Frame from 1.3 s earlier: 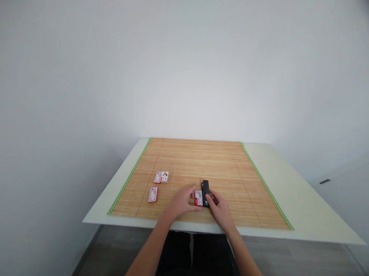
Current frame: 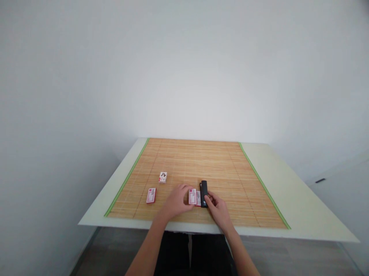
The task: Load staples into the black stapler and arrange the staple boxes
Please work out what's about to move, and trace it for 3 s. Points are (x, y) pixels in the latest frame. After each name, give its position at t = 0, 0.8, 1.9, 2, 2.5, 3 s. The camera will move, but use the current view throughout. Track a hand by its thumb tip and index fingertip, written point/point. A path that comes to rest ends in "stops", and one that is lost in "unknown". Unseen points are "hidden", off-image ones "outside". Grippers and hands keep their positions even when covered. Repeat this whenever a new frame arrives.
red and white staple box: (151, 195) (151, 195) (197, 198) stops
small white staple box with picture: (163, 177) (163, 177) (163, 177) (163, 177) (163, 177) (192, 184)
left hand: (193, 204)/(196, 190) (195, 207)/(191, 186) (202, 208)/(200, 194) (202, 208)/(201, 194) (165, 175)/(165, 174) (192, 181)/(190, 181)
right hand: (207, 196)/(205, 193) (210, 195)/(207, 190) (206, 197)/(205, 193) (207, 196)/(205, 193) (210, 196)/(207, 191) (202, 210)/(206, 192)

